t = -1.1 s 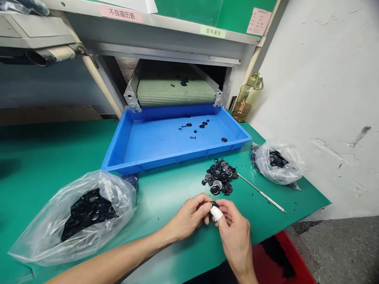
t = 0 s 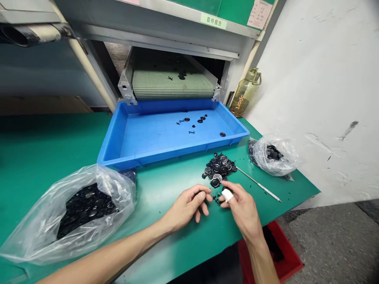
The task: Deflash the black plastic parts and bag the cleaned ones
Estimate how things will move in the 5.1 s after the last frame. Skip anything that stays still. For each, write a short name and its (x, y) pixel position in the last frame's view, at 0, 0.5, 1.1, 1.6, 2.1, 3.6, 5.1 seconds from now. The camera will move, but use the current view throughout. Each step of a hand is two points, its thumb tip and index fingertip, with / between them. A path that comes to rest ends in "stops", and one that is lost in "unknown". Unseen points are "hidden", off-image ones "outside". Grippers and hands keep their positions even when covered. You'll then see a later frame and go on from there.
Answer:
handful of black plastic discs: (199, 195) (209, 206) (208, 204) (200, 199) (196, 192) (205, 208) (199, 199)
left hand: (210, 192)/(211, 194) (211, 199)/(207, 210) (209, 196)/(212, 202) (214, 200)/(211, 203) (204, 189)/(203, 186) (212, 199)/(212, 207) (212, 195)/(210, 198)
right hand: (229, 193)/(222, 181) (215, 208)/(208, 207) (231, 189)/(225, 181) (232, 181)/(226, 174) (233, 183)/(223, 174) (212, 204)/(211, 205) (214, 199)/(208, 195)

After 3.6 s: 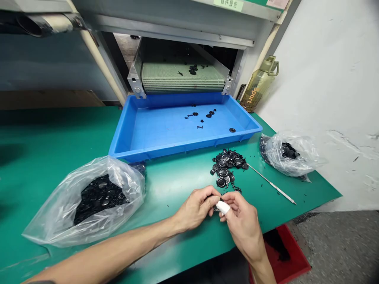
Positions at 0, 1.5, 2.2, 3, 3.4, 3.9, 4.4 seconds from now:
handful of black plastic discs: (213, 204) (207, 195) (203, 189) (210, 204) (202, 193) (208, 197) (207, 200)
left hand: (222, 196)/(221, 204) (221, 192)/(219, 195) (209, 176)/(204, 178) (217, 185)/(216, 195) (207, 174)/(209, 180) (216, 183)/(217, 194) (220, 186)/(218, 201)
right hand: (221, 202)/(220, 202) (223, 196)/(217, 191) (236, 177)/(231, 173) (222, 191)/(211, 188) (225, 176)/(224, 176) (224, 193)/(218, 190) (226, 197)/(215, 189)

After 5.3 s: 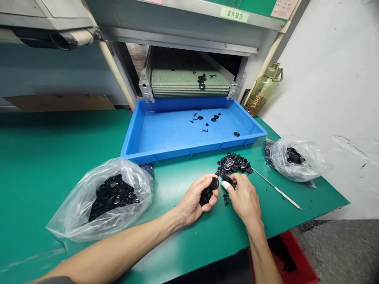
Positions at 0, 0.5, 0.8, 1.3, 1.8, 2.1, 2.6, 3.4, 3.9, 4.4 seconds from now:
handful of black plastic discs: (208, 192) (217, 203) (217, 206) (211, 194) (212, 200) (214, 204) (215, 200) (212, 199) (215, 208) (205, 196)
left hand: (214, 177)/(217, 180) (224, 186)/(224, 202) (226, 188)/(223, 202) (217, 181)/(220, 184) (222, 181)/(220, 190) (226, 185)/(222, 197) (221, 183)/(219, 194) (219, 180)/(221, 189) (226, 191)/(222, 200) (214, 182)/(217, 179)
right hand: (230, 183)/(229, 181) (234, 197)/(223, 187) (230, 203)/(222, 192) (230, 179)/(222, 174) (235, 189)/(226, 191) (229, 197)/(222, 195) (229, 181)/(221, 180) (234, 190)/(223, 186) (229, 198)/(219, 195) (225, 187)/(219, 184)

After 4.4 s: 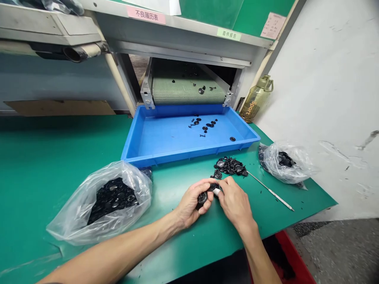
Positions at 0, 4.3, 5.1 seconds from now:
handful of black plastic discs: (203, 198) (215, 205) (286, 162)
left hand: (211, 184)/(215, 181) (222, 196)/(222, 206) (304, 152)/(297, 153)

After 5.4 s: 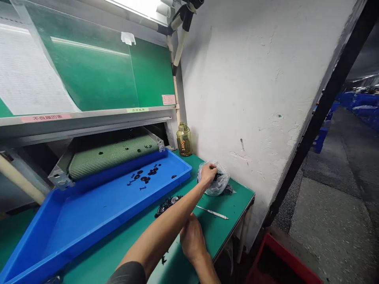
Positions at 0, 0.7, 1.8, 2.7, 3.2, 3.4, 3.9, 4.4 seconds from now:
handful of black plastic discs: hidden hidden hidden (152, 245) (147, 246) (151, 252) (163, 241) (164, 247)
right hand: (189, 227)/(178, 218) (195, 215)/(188, 207) (194, 220)/(195, 215) (178, 224)/(170, 220) (186, 213)/(183, 212) (175, 223)/(175, 218) (166, 242)/(164, 235) (170, 253)/(166, 246)

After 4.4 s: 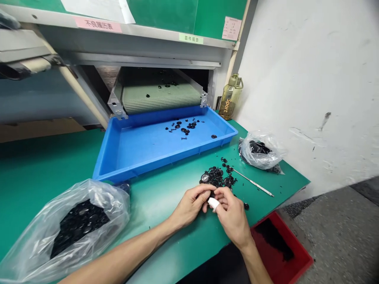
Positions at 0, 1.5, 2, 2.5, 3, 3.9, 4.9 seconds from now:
handful of black plastic discs: (210, 196) (196, 192) (202, 198) (211, 200) (197, 193) (211, 200) (196, 191)
left hand: (212, 191)/(215, 190) (202, 182)/(202, 183) (210, 187)/(212, 186) (214, 193)/(210, 205) (202, 180)/(204, 182) (215, 194)/(210, 207) (200, 177)/(198, 183)
right hand: (215, 202)/(211, 195) (236, 183)/(228, 175) (229, 175)/(228, 170) (216, 195)/(212, 195) (233, 196)/(227, 189) (219, 204)/(210, 195) (224, 172)/(220, 169)

